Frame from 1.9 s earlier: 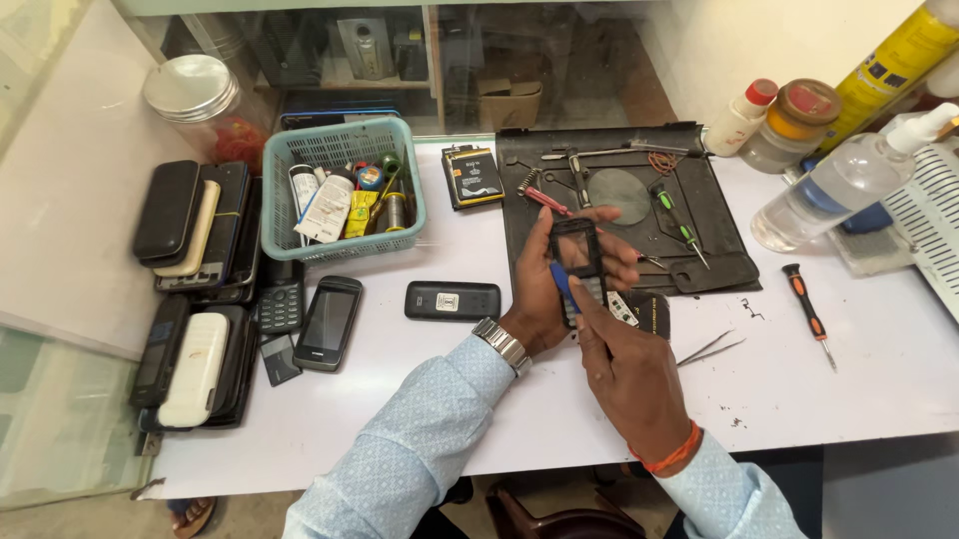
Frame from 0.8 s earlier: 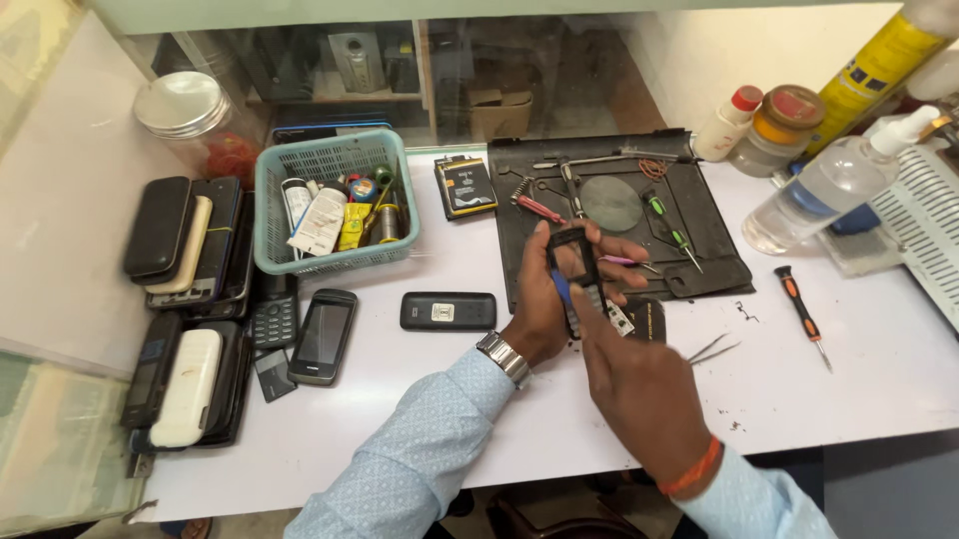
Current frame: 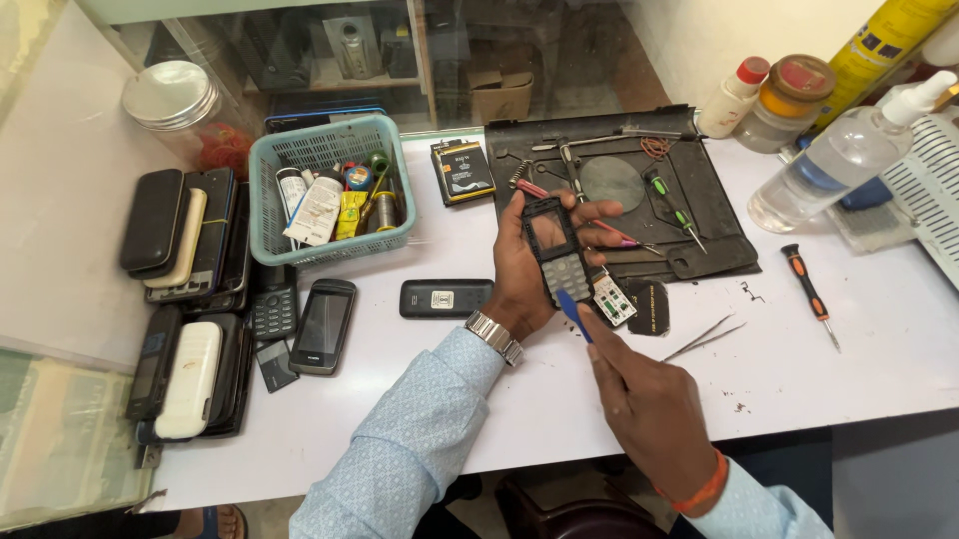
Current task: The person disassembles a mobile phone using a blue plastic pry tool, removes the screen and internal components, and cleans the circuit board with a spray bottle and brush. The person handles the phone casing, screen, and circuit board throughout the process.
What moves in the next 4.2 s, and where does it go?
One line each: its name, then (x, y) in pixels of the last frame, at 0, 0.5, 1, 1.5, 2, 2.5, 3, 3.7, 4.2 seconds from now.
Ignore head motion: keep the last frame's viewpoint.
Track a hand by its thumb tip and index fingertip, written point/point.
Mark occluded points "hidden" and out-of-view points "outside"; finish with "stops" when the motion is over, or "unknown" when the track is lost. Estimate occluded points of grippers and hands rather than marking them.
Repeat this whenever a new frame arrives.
blue toothbrush: (590, 341) (609, 333) (576, 328) (557, 304) (564, 300) (568, 287) (583, 259) (584, 275) (581, 285)
black phone front casing with keypad: (557, 252) (561, 256) (553, 251) (551, 255) (558, 261) (560, 264) (562, 275) (551, 267) (533, 255)
left hand: (516, 188)/(570, 207) (518, 190)/(586, 202) (505, 191)/(579, 186) (500, 197)/(566, 201) (488, 207)/(576, 206) (500, 208)/(582, 211) (514, 210)/(595, 210) (498, 206)/(577, 201) (477, 197)/(552, 193)
right hand: (594, 359)/(584, 303) (618, 364)/(612, 317) (580, 360)/(575, 316) (561, 333)/(557, 288) (569, 329)/(565, 287) (580, 312)/(571, 274) (587, 290)/(581, 254) (592, 306)/(588, 270) (586, 327)/(583, 284)

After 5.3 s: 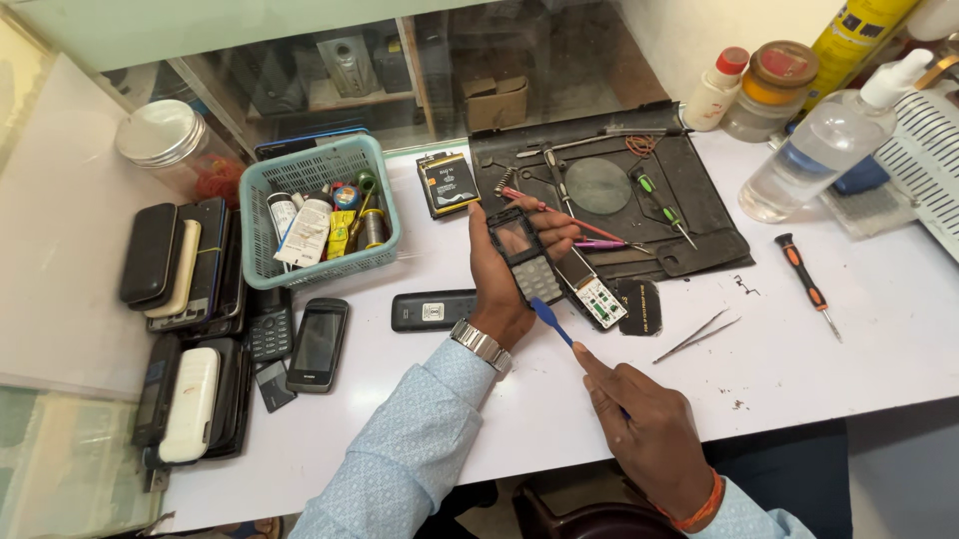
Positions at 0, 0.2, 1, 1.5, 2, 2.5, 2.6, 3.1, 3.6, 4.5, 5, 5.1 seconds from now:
blue toothbrush: (580, 352) (571, 345) (559, 268) (580, 276) (579, 307) (567, 306) (588, 293) (583, 318) (592, 322) (580, 350) (583, 348) (598, 330)
black phone front casing with keypad: (524, 258) (531, 259) (562, 274) (553, 273) (555, 273) (548, 269) (552, 270) (550, 270) (553, 271) (546, 270) (537, 261) (535, 262)
left hand: (470, 205)/(539, 206) (480, 204)/(549, 208) (504, 221)/(581, 228) (496, 216)/(574, 225) (497, 217)/(572, 223) (489, 214)/(566, 223) (492, 213)/(566, 219) (498, 216)/(568, 221) (500, 221)/(568, 228) (490, 215)/(561, 222) (478, 209)/(550, 211) (479, 208)/(548, 211)
right hand: (589, 385)/(578, 338) (584, 376)/(570, 330) (573, 299)/(565, 260) (586, 304)/(580, 266) (576, 334)/(575, 293) (575, 336)/(572, 296) (586, 321)/(582, 285) (590, 346)/(579, 310) (604, 363)/(595, 328) (581, 361)/(575, 317) (592, 376)/(586, 333) (598, 359)/(596, 320)

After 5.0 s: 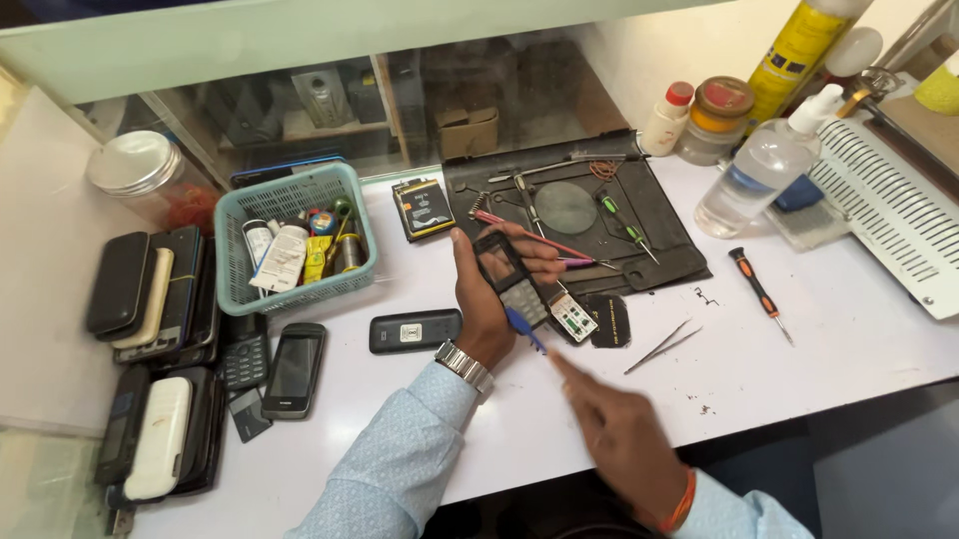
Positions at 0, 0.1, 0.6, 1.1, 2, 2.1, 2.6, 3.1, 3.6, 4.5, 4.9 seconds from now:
blue toothbrush: (556, 361) (570, 344) (640, 279) (620, 274) stops
black phone front casing with keypad: (511, 281) (509, 283) (503, 278) (502, 275) (485, 272) (484, 272) (471, 270) (481, 265) (506, 285) (519, 308) (525, 319)
phone body with circuit board and screen: (562, 304) (562, 304) (562, 304) (562, 304) (546, 300) (549, 293) (561, 271) (566, 263) (572, 242) (561, 258) (501, 246)
left hand: (452, 233)/(521, 233) (453, 232)/(520, 233) (439, 234)/(506, 229) (436, 232)/(507, 219) (423, 218)/(469, 207) (425, 216)/(468, 210) (421, 210)/(459, 210) (433, 207)/(479, 215) (480, 224)/(504, 226) (554, 253)/(568, 239) (474, 223)/(499, 224)
right hand: (568, 390)/(560, 348) (573, 374)/(569, 337) (641, 302)/(654, 266) (589, 198)/(605, 165) (525, 323)/(530, 253) (528, 314)/(533, 250) (532, 298)/(543, 219) (535, 283)/(554, 212) (543, 261)/(567, 197) (555, 271)/(556, 200) (604, 189)/(614, 155)

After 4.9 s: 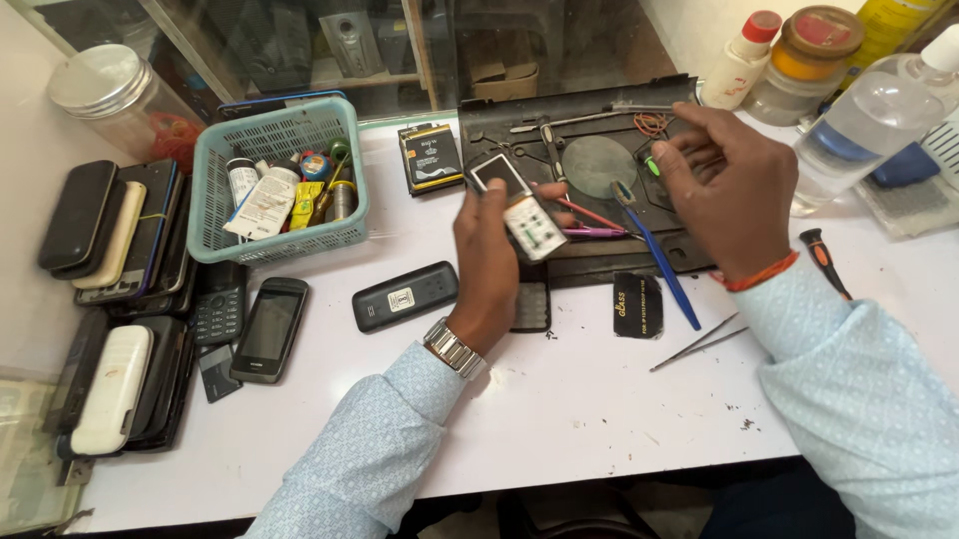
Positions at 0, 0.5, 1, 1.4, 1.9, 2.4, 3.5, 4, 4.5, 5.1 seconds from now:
blue toothbrush: (658, 255) (660, 255) (658, 251) (668, 167) (646, 195) (654, 194) (653, 193) (664, 187) (710, 163) (693, 178)
phone body with circuit board and screen: (517, 207) (531, 218) (544, 225) (559, 234) (564, 238) (563, 247) (563, 245) (543, 234) (581, 261) (567, 250)
left hand: (492, 180)/(521, 184) (498, 183)/(550, 205) (524, 189)/(562, 214) (550, 199)/(576, 221) (564, 209)/(582, 231) (570, 216)/(578, 239) (565, 210)/(580, 235) (548, 202)/(567, 228) (579, 233)/(600, 252) (561, 217)/(584, 241)
right hand: (651, 149)/(668, 108) (621, 208)/(649, 207) (631, 220)/(646, 218) (649, 155)/(644, 159) (614, 189)/(613, 185) (611, 189)/(620, 188) (609, 189)/(615, 182) (612, 187)/(619, 180) (672, 146)/(662, 162) (649, 171)/(648, 181)

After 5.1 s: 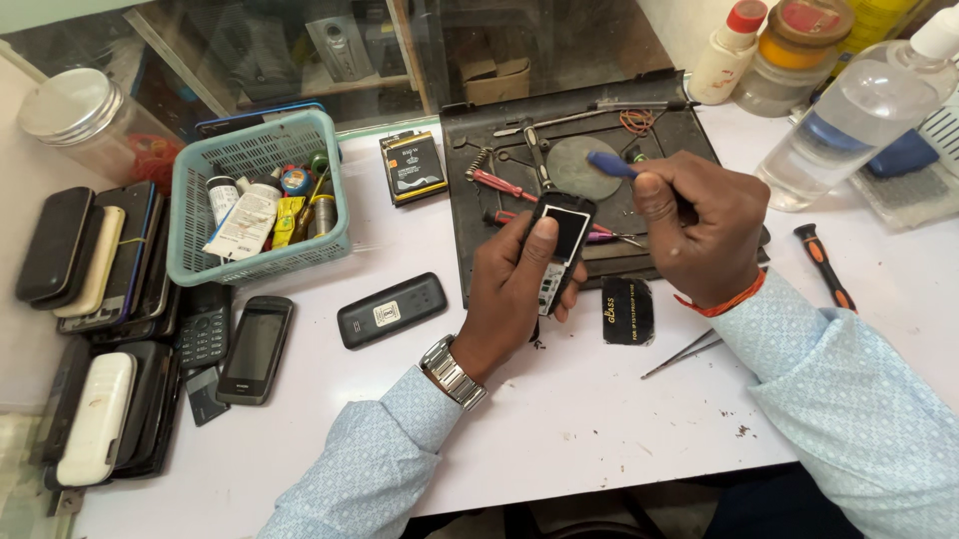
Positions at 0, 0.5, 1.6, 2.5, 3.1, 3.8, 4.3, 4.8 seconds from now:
blue toothbrush: (664, 190) (621, 200) (553, 304) (559, 284) (574, 262) (570, 262) (563, 280) (566, 283)
phone body with circuit board and screen: (556, 255) (536, 242) (492, 212) (485, 206) (502, 209) (499, 207) (467, 192) (479, 201)
left hand: (548, 222)/(574, 244) (522, 207)/(557, 218) (452, 178)/(514, 170) (440, 169)/(504, 158) (458, 175)/(522, 169) (451, 175)/(518, 165) (412, 170)/(489, 141) (412, 179)/(499, 168)
right hand: (635, 171)/(636, 180) (595, 191)/(596, 191) (536, 276)/(533, 300) (537, 265)/(543, 271) (549, 254)/(564, 272) (544, 257)/(562, 275) (541, 270)/(555, 285) (542, 282)/(558, 293)

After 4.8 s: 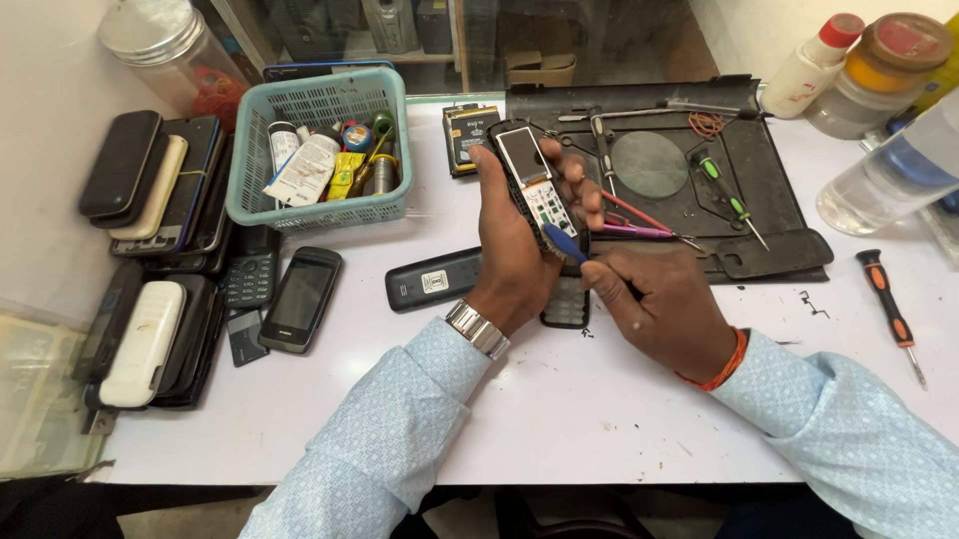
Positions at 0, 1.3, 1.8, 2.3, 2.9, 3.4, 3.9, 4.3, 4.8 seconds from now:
blue toothbrush: (608, 279) (613, 274) (658, 226) (666, 252) (678, 250) stops
phone body with circuit board and screen: (533, 184) (567, 210) (605, 220) (555, 207) (600, 238) (598, 237) (598, 237) (599, 240) (594, 232)
left hand: (470, 153)/(559, 153) (525, 179)/(598, 186) (589, 199)/(638, 214) (509, 156)/(594, 168) (579, 184)/(640, 214) (577, 185)/(632, 219) (578, 185)/(636, 221) (574, 187)/(635, 212) (568, 177)/(639, 200)
right hand: (585, 274)/(597, 288) (594, 261)/(594, 272) (650, 205)/(641, 221) (654, 207)/(672, 210) (591, 261)/(633, 168) (595, 251)/(626, 187) (595, 253)/(626, 183) (594, 254)/(636, 187) (627, 227)/(657, 200)

